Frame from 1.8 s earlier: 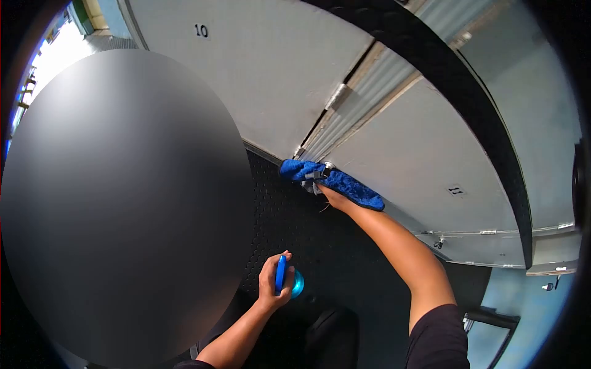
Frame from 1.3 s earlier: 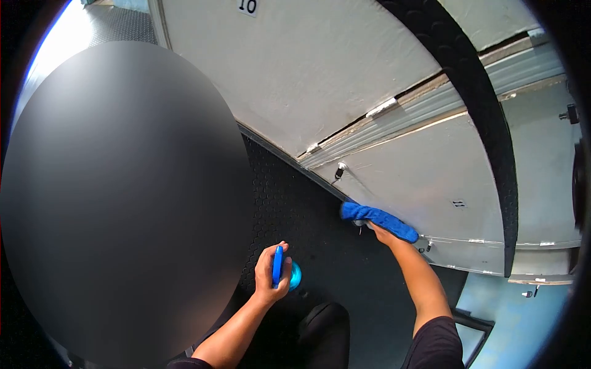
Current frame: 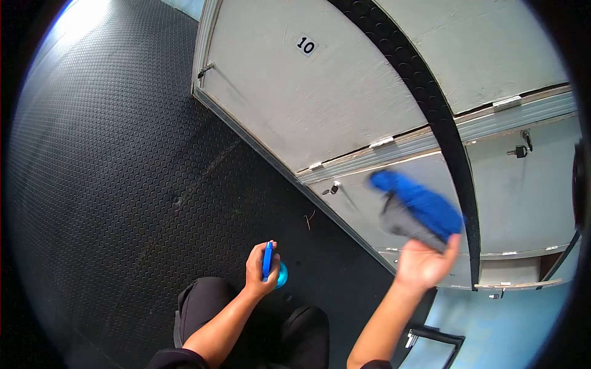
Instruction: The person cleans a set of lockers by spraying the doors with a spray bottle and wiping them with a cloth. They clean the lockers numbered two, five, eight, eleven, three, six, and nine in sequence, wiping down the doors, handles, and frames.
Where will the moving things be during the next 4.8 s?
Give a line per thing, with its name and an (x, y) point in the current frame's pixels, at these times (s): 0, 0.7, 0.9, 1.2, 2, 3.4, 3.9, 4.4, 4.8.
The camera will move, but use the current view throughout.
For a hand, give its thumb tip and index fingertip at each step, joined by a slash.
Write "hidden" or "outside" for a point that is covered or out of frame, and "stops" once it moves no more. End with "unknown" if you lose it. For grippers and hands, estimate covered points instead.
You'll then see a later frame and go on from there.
blue and grey cloth: (416, 208) (318, 201) (301, 199) (352, 188) (296, 191) hidden hidden hidden hidden
right hand: (454, 237)/(449, 213) (298, 201)/(307, 185) (311, 200)/(311, 188) (382, 180)/(361, 168) (293, 213)/(294, 198) unknown

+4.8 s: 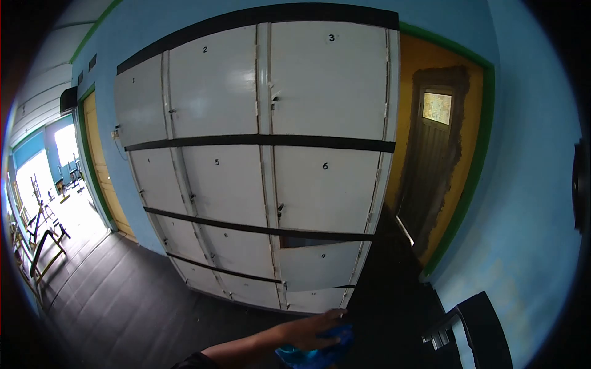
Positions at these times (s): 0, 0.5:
blue spray bottle: (309, 351) (296, 161)
blue and grey cloth: (334, 349) (361, 304)
left hand: (338, 339)/(344, 324) (301, 138)/(301, 136)
right hand: (353, 353)/(342, 352) (367, 312)/(357, 313)

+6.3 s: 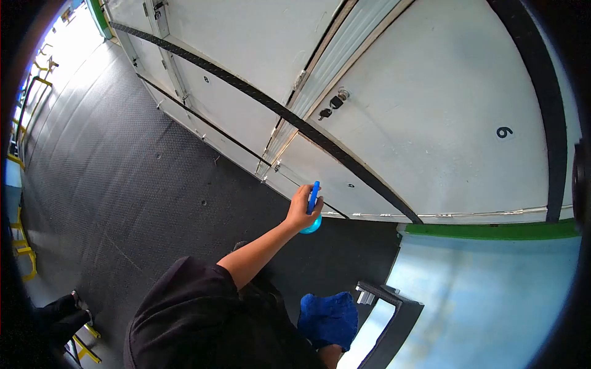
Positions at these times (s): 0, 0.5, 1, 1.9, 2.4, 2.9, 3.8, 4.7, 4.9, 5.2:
blue spray bottle: hidden hidden (295, 260) (282, 261) (246, 301) (218, 252) hidden hidden hidden hidden
blue and grey cloth: hidden hidden (321, 323) (323, 301) (435, 303) hidden hidden hidden hidden hidden

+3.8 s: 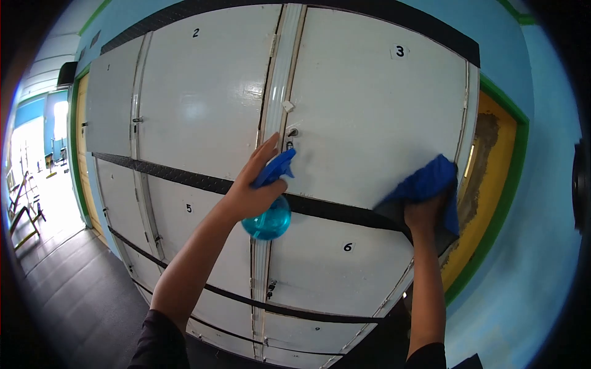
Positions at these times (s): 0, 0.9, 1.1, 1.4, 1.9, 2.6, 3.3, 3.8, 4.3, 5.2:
blue spray bottle: (268, 203) (271, 184) (268, 185) (263, 187) (265, 207) (268, 231) (296, 191) (293, 185) (283, 183) (284, 185)
blue and grey cloth: (427, 198) (380, 183) (331, 173) (346, 173) (430, 163) (352, 127) (393, 116) (377, 121) (353, 105) (354, 72)
left hand: (280, 186)/(278, 132) (287, 168)/(292, 130) (281, 169)/(292, 127) (279, 172)/(291, 125) (276, 194)/(284, 135) (273, 222)/(284, 168) (303, 171)/(284, 133) (293, 167)/(275, 127) (288, 166)/(279, 129) (285, 172)/(286, 127)
right hand: (415, 185)/(442, 167) (353, 173)/(378, 133) (299, 176)/(304, 135) (329, 170)/(340, 130) (414, 140)/(428, 120) (330, 126)/(325, 93) (366, 103)/(361, 84) (347, 107)/(340, 89) (327, 103)/(304, 85) (323, 58)/(310, 36)

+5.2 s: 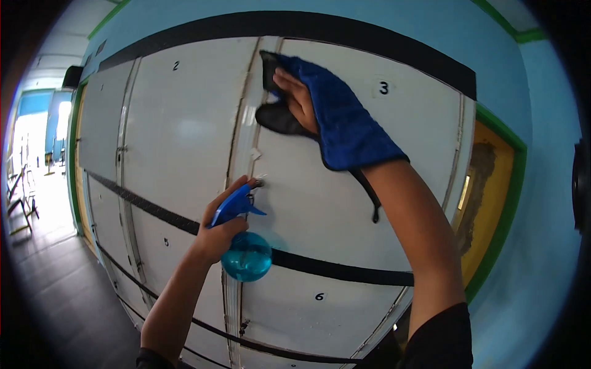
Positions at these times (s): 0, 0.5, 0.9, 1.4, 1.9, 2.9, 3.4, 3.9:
blue spray bottle: (244, 240) (245, 240) (247, 240) (249, 241) (243, 242) (230, 243) (219, 242) (222, 166)
blue and grey cloth: (328, 115) (434, 118) (312, 95) (445, 147) (383, 89) (292, 59) (271, 152) (414, 138)
left hand: (245, 227)/(250, 178) (244, 228)/(246, 179) (242, 228)/(247, 179) (242, 231)/(247, 180) (243, 228)/(246, 178) (238, 231)/(245, 173) (229, 227)/(241, 182) (236, 127)/(240, 121)
right hand: (294, 100)/(280, 76) (406, 105)/(420, 89) (284, 76)/(293, 50) (426, 147)/(437, 130) (356, 81)/(363, 54) (276, 57)/(271, 32) (274, 156)/(259, 123) (412, 100)/(418, 79)

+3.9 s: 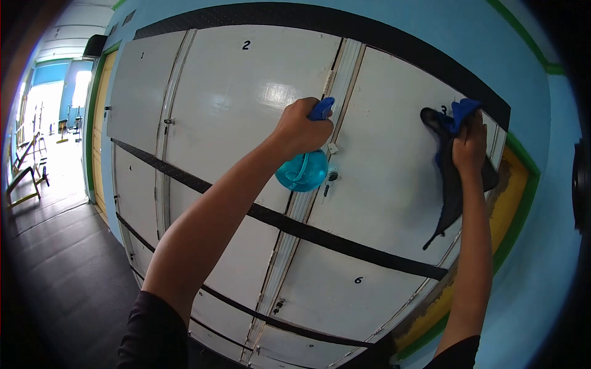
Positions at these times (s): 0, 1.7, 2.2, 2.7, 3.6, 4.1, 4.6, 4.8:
blue spray bottle: (305, 157) (238, 234) (232, 268) (205, 279) (206, 297) (234, 319) (251, 339) (253, 344)
blue and grey cloth: (457, 157) (365, 104) (324, 170) (343, 259) (291, 227) (333, 255) (420, 302) (416, 308)
left hand: (327, 124)/(325, 117) (247, 222)/(257, 191) (242, 256)/(251, 236) (210, 269)/(219, 249) (211, 293)/(217, 268) (234, 313)/(240, 293) (250, 334)/(248, 313) (251, 339)/(249, 322)
right hand: (462, 126)/(469, 108) (362, 69)/(354, 46) (345, 156)/(341, 140) (317, 239)/(340, 232) (271, 224)/(300, 204) (320, 251)/(341, 235) (400, 304)/(416, 294) (397, 314)/(413, 304)

